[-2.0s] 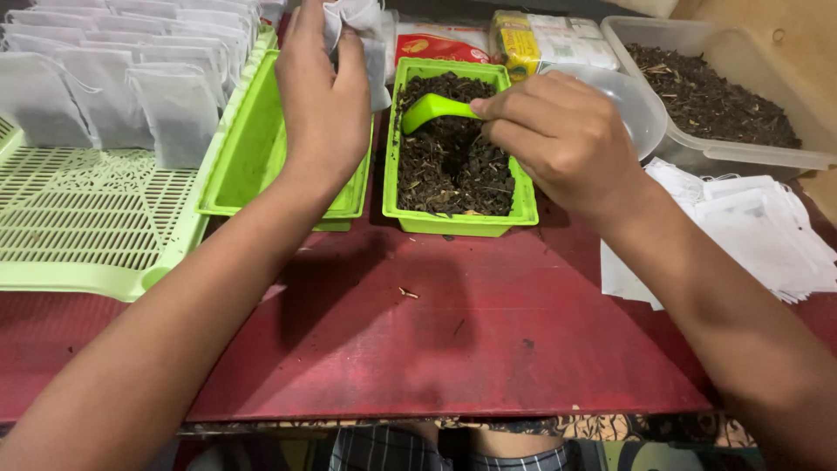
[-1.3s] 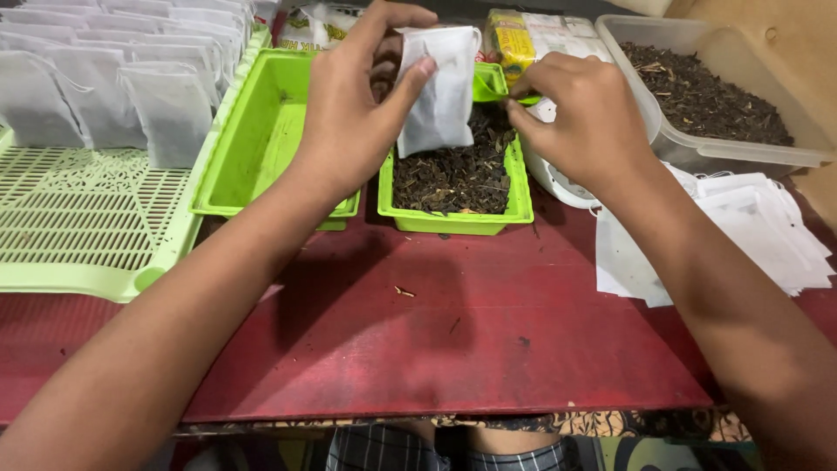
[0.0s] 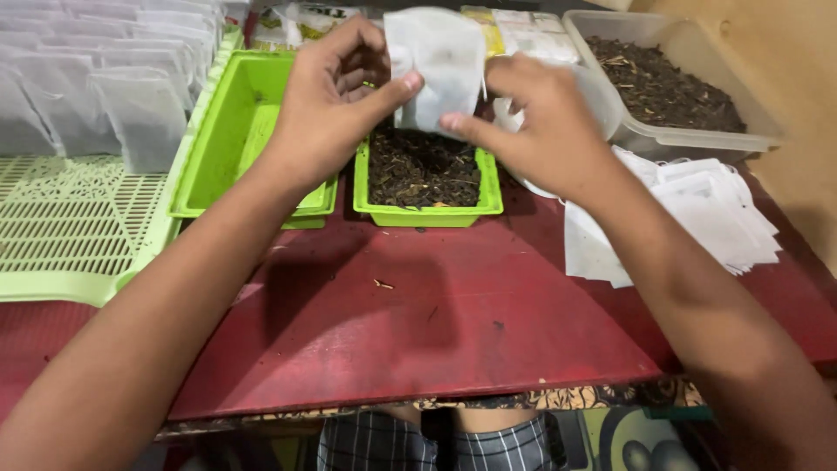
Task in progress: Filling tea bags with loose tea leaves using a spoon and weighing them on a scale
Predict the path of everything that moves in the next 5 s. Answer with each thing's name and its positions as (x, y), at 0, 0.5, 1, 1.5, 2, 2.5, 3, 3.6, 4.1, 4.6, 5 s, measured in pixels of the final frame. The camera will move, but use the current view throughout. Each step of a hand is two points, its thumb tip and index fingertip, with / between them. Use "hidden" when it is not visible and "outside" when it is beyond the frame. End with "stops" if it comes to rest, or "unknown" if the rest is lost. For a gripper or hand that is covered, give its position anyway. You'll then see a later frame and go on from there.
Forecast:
white tea bag with tea leaves: (435, 71) (487, 101) (565, 40) (635, 22) (588, 68) (565, 107) (570, 111) (574, 116) (579, 115) (577, 117) (572, 112)
left hand: (422, 82)/(387, 73) (474, 156)/(457, 116) (555, 75)/(530, 51) (609, 46)/(598, 31) (570, 78)/(568, 49) (560, 76)/(549, 73) (541, 75)/(518, 57) (563, 110)/(581, 99) (563, 114)/(568, 113) (562, 115)/(568, 109) (573, 45)/(540, 58)
right hand: (445, 125)/(457, 96) (501, 142)/(510, 128) (566, 81)/(588, 60) (628, 55)/(617, 61) (608, 96)/(614, 84) (593, 96)/(595, 102) (639, 84)/(637, 88) (601, 101)/(591, 117) (592, 121)/(593, 111) (620, 81)/(589, 103) (664, 55)/(621, 76)

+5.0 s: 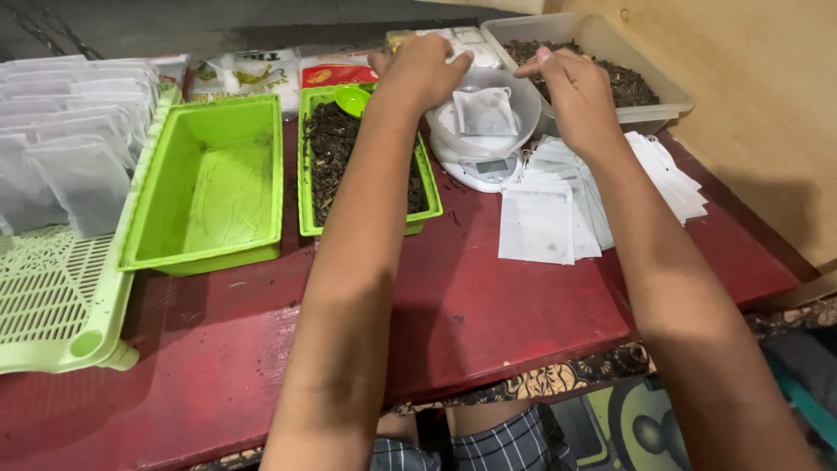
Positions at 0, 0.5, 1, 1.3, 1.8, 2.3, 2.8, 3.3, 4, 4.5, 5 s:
left hand: (471, 53)/(449, 68) (472, 61)/(444, 77) (462, 46)/(439, 73) (447, 73)/(444, 84) (442, 84)/(451, 76) (417, 88)/(451, 77) (429, 89)/(453, 91) (450, 79)/(446, 59) (450, 67)/(421, 76) (450, 63)/(423, 73) (454, 60)/(422, 48)
right hand: (543, 50)/(516, 74) (537, 98)/(520, 80) (533, 96)/(515, 90) (532, 96)/(516, 90) (532, 94)/(516, 89) (534, 100)/(515, 88) (533, 99)/(518, 87) (539, 73)/(525, 79) (554, 76)/(536, 69) (545, 73)/(539, 64) (552, 74)/(549, 73)

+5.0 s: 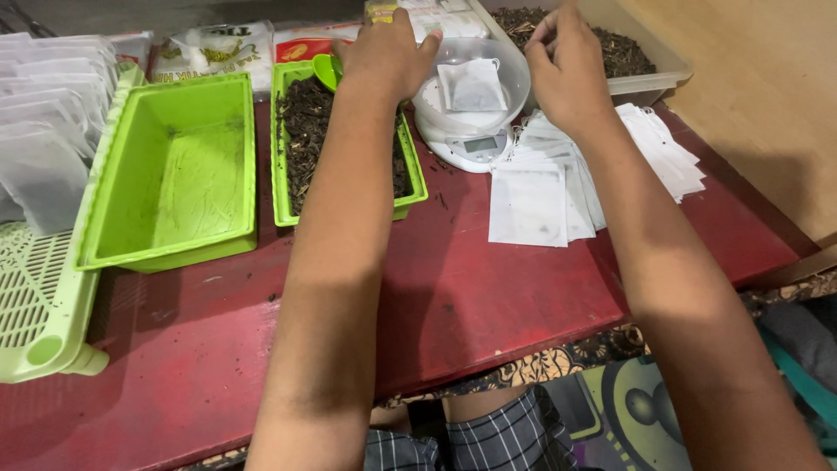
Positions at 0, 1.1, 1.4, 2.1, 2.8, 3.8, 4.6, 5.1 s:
white tea bag with tea leaves: (472, 86) (472, 86) (472, 86) (472, 86) (472, 86) (466, 89) (480, 17) outside
left hand: (436, 30)/(402, 18) (378, 36)/(405, 22) (393, 36)/(417, 24) (387, 17)/(410, 18) (398, 12)/outside (450, 80)/(431, 69) (460, 1)/outside outside
right hand: (542, 43)/(538, 41) (584, 67)/(581, 26) (582, 64)/(582, 33) (579, 59)/(580, 37) (563, 44)/(576, 7) (496, 40)/(480, 85) (513, 22)/(494, 0) (504, 13)/outside

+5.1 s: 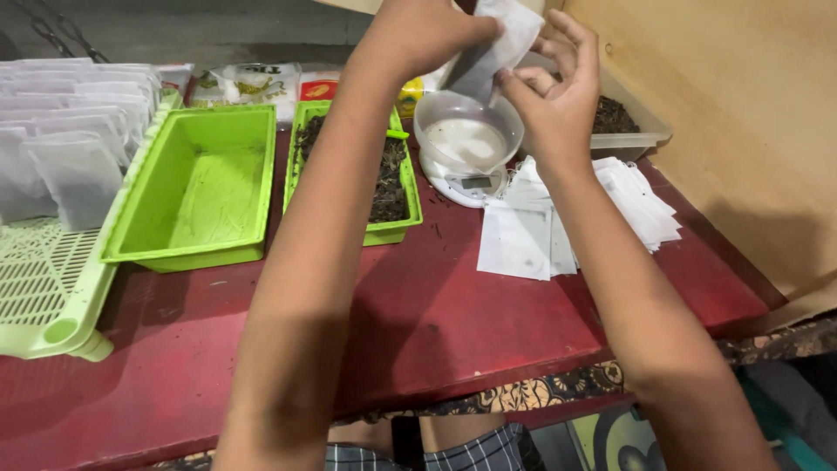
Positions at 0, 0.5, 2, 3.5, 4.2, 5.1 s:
white tea bag with tea leaves: (494, 50) (333, 110) outside hidden hidden outside
white drawstring tea bag: hidden hidden hidden hidden (569, 179) (270, 132)
left hand: (493, 29)/(468, 22) (339, 99)/(299, 82) outside (499, 219)/(513, 215) (531, 196)/(547, 182) (218, 106)/(232, 114)
right hand: (501, 75)/(553, 14) (327, 131)/(327, 82) (12, 187)/(11, 166) (564, 191)/(564, 178) (588, 172)/(580, 165) (369, 130)/(379, 112)

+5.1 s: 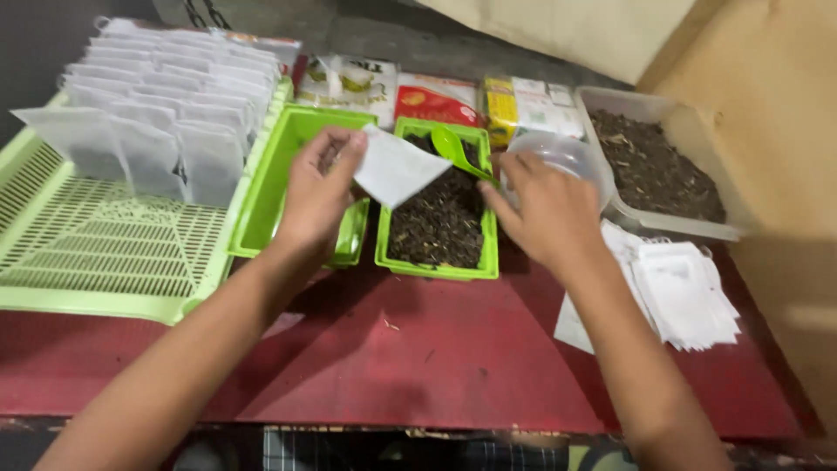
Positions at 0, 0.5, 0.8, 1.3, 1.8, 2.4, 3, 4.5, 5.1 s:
white drawstring tea bag: (396, 166) (370, 179) (363, 167) (351, 160) (362, 160) (382, 160) (423, 214) (430, 226) (418, 226)
left hand: (362, 140)/(366, 143) (365, 148)/(345, 126) (334, 135)/(337, 137) (324, 140)/(320, 135) (355, 141)/(346, 133) (373, 164)/(370, 158) (426, 231)/(424, 232) (444, 258)/(458, 193) (435, 239)/(435, 198)
right hand: (485, 186)/(494, 166) (488, 185)/(494, 181) (511, 178)/(512, 175) (537, 181)/(545, 197) (535, 202)/(539, 193) (504, 188)/(498, 169) (457, 232)/(440, 223) (452, 241)/(451, 212) (464, 208)/(460, 204)

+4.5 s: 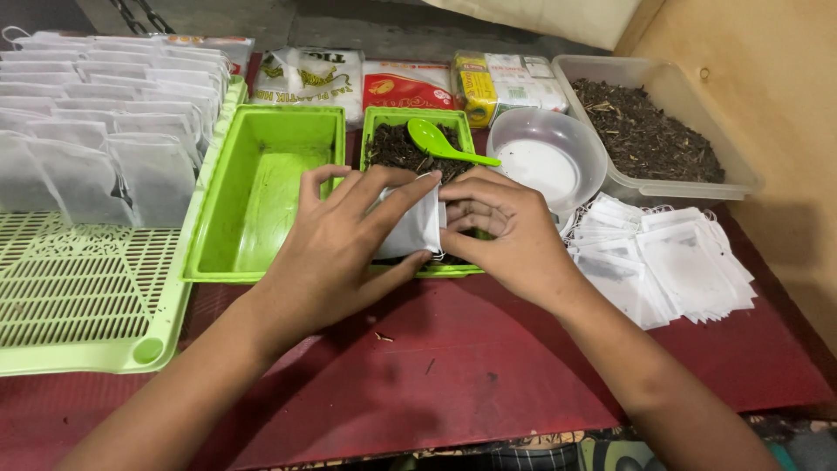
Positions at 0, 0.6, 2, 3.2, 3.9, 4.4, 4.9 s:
green plastic spoon: (442, 145) (442, 145) (453, 141) (457, 175) (462, 187) (467, 186) (471, 185)
white drawstring tea bag: (409, 220) (395, 221) (351, 174) (362, 182) (365, 184) (368, 186) (372, 199)
left hand: (429, 255)/(438, 177) (417, 234)/(411, 186) (360, 172)/(362, 153) (374, 186)/(373, 148) (379, 189)/(378, 153) (380, 198)/(383, 152) (390, 209)/(393, 161)
right hand: (438, 234)/(432, 201) (446, 195)/(442, 190) (494, 164)/(489, 154) (489, 169)/(487, 176) (483, 172)/(483, 181) (494, 171)/(492, 180) (515, 153)/(516, 166)

